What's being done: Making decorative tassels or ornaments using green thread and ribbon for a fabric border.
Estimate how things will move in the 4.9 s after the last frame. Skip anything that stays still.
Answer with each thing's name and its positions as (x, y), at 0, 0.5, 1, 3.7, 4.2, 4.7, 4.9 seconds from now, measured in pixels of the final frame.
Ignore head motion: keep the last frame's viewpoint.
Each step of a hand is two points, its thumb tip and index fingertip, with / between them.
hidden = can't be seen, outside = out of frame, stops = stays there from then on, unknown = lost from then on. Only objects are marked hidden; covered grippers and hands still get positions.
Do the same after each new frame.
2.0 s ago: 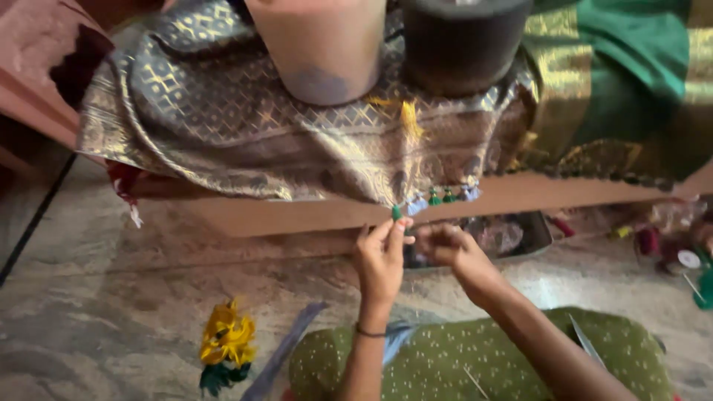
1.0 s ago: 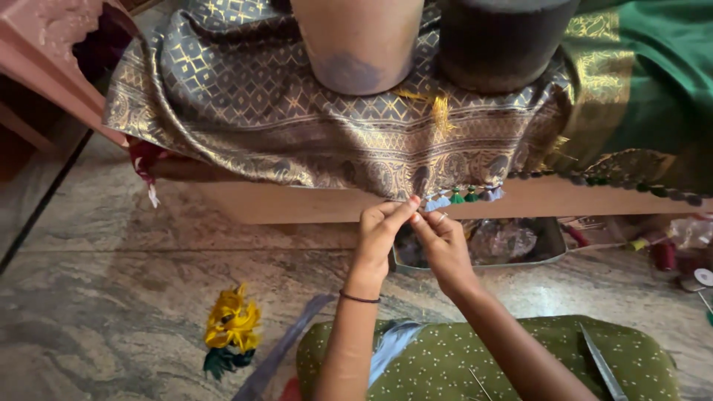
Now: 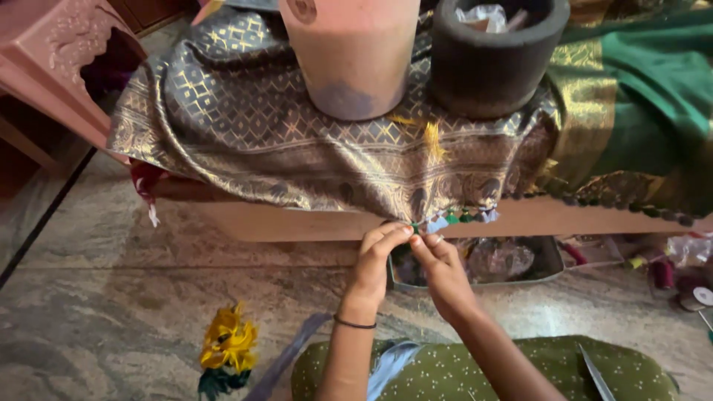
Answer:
green thread tassel: (416, 228) (412, 226) (410, 220) (396, 214) (401, 220) (404, 220) (408, 220)
left hand: (403, 233)/(410, 237) (415, 234)/(423, 235) (412, 225)/(417, 227) (400, 218)/(402, 219) (402, 224)/(403, 227) (406, 224)/(410, 223) (409, 226)/(418, 223)
right hand: (415, 239)/(404, 238) (413, 239)/(400, 245) (467, 170)/(470, 153) unknown

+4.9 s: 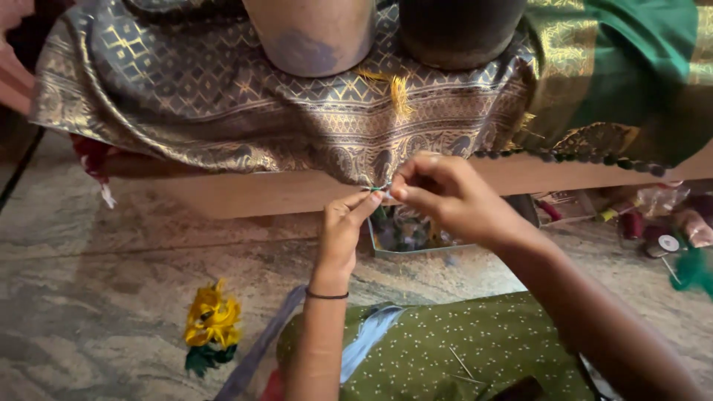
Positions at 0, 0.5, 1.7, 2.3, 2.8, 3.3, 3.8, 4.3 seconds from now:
green thread tassel: (375, 189) (373, 193) (373, 198) (371, 195) (369, 193) (367, 192) (360, 186) (365, 205)
left hand: (376, 196)/(386, 193) (379, 200)/(389, 199) (374, 206)/(384, 208) (371, 195)/(369, 192) (369, 198)/(377, 199) (369, 197)/(367, 194) (360, 195)/(370, 195) (378, 195)/(367, 199)
right hand: (397, 193)/(395, 195) (393, 190)/(386, 185) (387, 208)/(385, 198) (356, 176)/(356, 174) (384, 200)/(377, 193) (350, 183)/(349, 177) (372, 196)/(368, 182) (384, 208)/(376, 196)

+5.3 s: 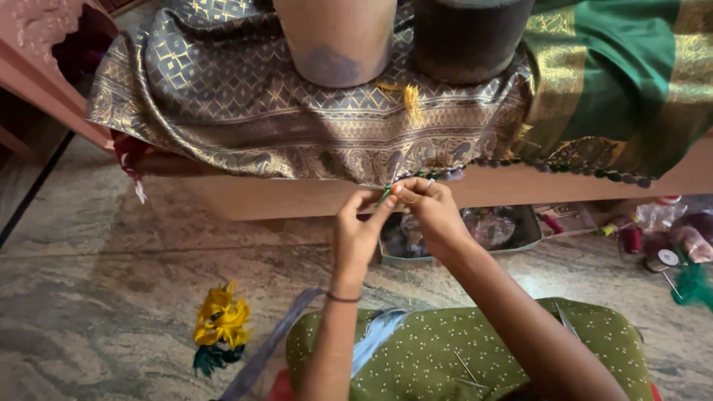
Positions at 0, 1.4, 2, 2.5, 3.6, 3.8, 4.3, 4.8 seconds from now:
green thread tassel: (385, 193) (386, 191) (392, 191) (387, 195) (396, 208) (400, 207) (393, 201) (409, 211)
left hand: (393, 199)/(394, 204) (383, 192)/(379, 191) (382, 191)/(383, 192) (382, 187)/(384, 187) (388, 190)/(384, 189) (391, 193)/(387, 189) (378, 188)/(375, 190) (392, 187)/(407, 204)
right hand: (395, 189)/(392, 189) (396, 194)/(398, 185) (401, 196)/(403, 193) (406, 194)/(407, 194) (400, 187)/(397, 180) (404, 190)/(402, 184) (410, 187)/(410, 186) (420, 182)/(417, 183)

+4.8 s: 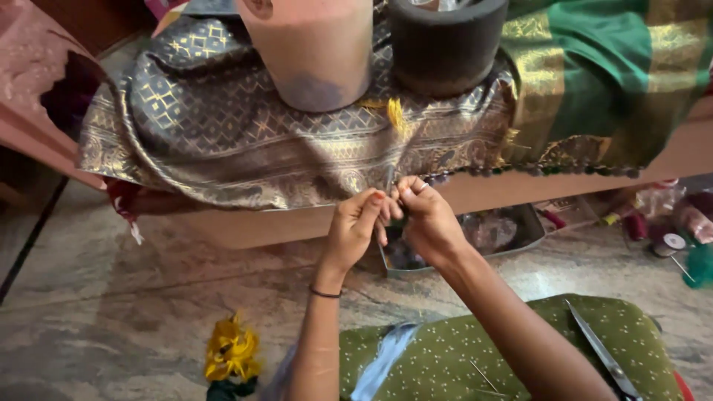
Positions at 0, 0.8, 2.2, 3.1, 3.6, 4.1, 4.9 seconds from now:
large black-handled scissors: (617, 372) (617, 372) (620, 382) (444, 271) (444, 263) (456, 274) (456, 264)
green thread tassel: (396, 218) (385, 204) (377, 192) (372, 200) (379, 202) (375, 206) (380, 211)
left hand: (376, 196)/(393, 212) (367, 203)/(368, 187) (355, 203)/(364, 204) (353, 220)/(356, 221) (361, 220)/(360, 223) (378, 213)/(375, 203) (378, 218)/(377, 213)
right hand: (404, 188)/(402, 189) (399, 204)/(399, 208) outside (494, 315)/(489, 324) (483, 313)/(484, 317) (507, 318)/(507, 322) (506, 305)/(510, 311)

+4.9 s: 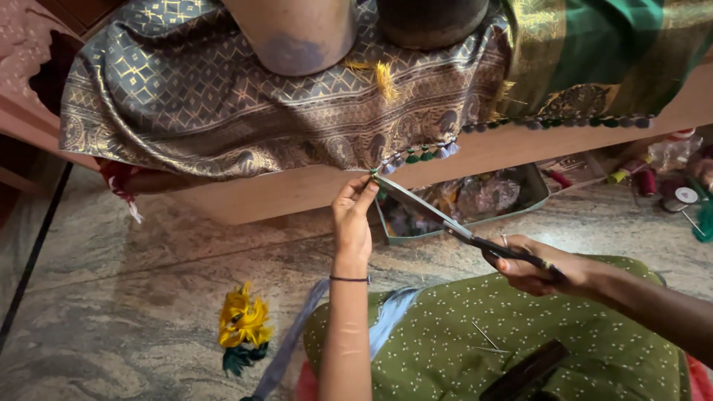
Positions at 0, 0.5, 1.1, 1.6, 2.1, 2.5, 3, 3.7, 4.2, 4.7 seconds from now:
large black-handled scissors: (456, 227) (451, 226) (450, 228) (457, 238) (455, 227) (459, 240) (461, 224) (466, 215) (475, 231) (449, 239)
green thread tassel: (375, 177) (375, 177) (374, 180) (377, 181) (375, 182) (381, 190) (376, 184) (377, 190) (381, 193) (373, 183)
left hand: (374, 185)/(373, 180) (373, 188)/(373, 184) (374, 189)/(373, 183) (373, 190)/(370, 181) (375, 190)/(375, 184) (375, 192)/(374, 184) (375, 194)/(376, 186) (377, 197)/(377, 187) (379, 200)/(374, 196) (375, 194)/(372, 189)
right hand: (506, 264)/(511, 270) (495, 258)/(498, 269) (486, 265)/(496, 267) (502, 277)/(506, 278) (497, 264)/(508, 266) (503, 279)/(514, 272) (510, 257)/(514, 255) (517, 242)/(525, 241) (534, 259)/(523, 253) (500, 268)/(502, 284)

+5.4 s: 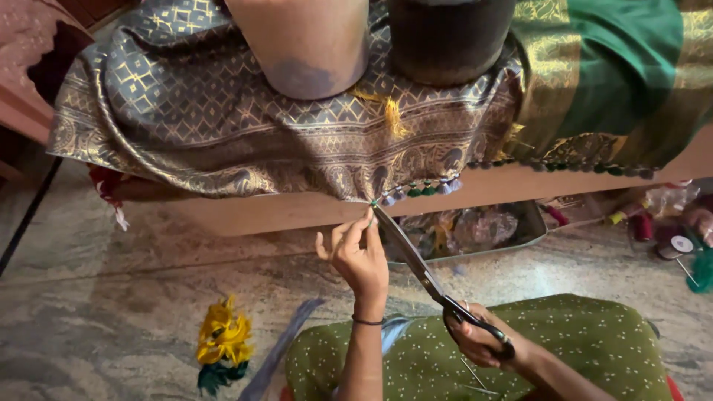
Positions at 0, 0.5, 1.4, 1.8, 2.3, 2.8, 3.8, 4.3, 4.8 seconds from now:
large black-handled scissors: (430, 282) (429, 286) (490, 219) (483, 217) (462, 219) (468, 219) (516, 307) hidden hidden
green thread tassel: (375, 205) (377, 209) (391, 240) (377, 237) (386, 234) (398, 236) (372, 236) stops
left hand: (374, 221)/(371, 216) (379, 218)/(376, 213) (383, 212)/(389, 209) (379, 225)/(391, 223) (383, 225)/(396, 223) (386, 224)/(399, 226) (385, 234)/(395, 235) (399, 240)/(398, 244) (376, 243)/(376, 244)
right hand: (468, 326)/(463, 335) (458, 334)/(464, 340) (535, 268)/(547, 240) (532, 267)/(542, 239) (514, 263)/(518, 236) (514, 268)/(514, 236) (558, 356)/(558, 340) unknown

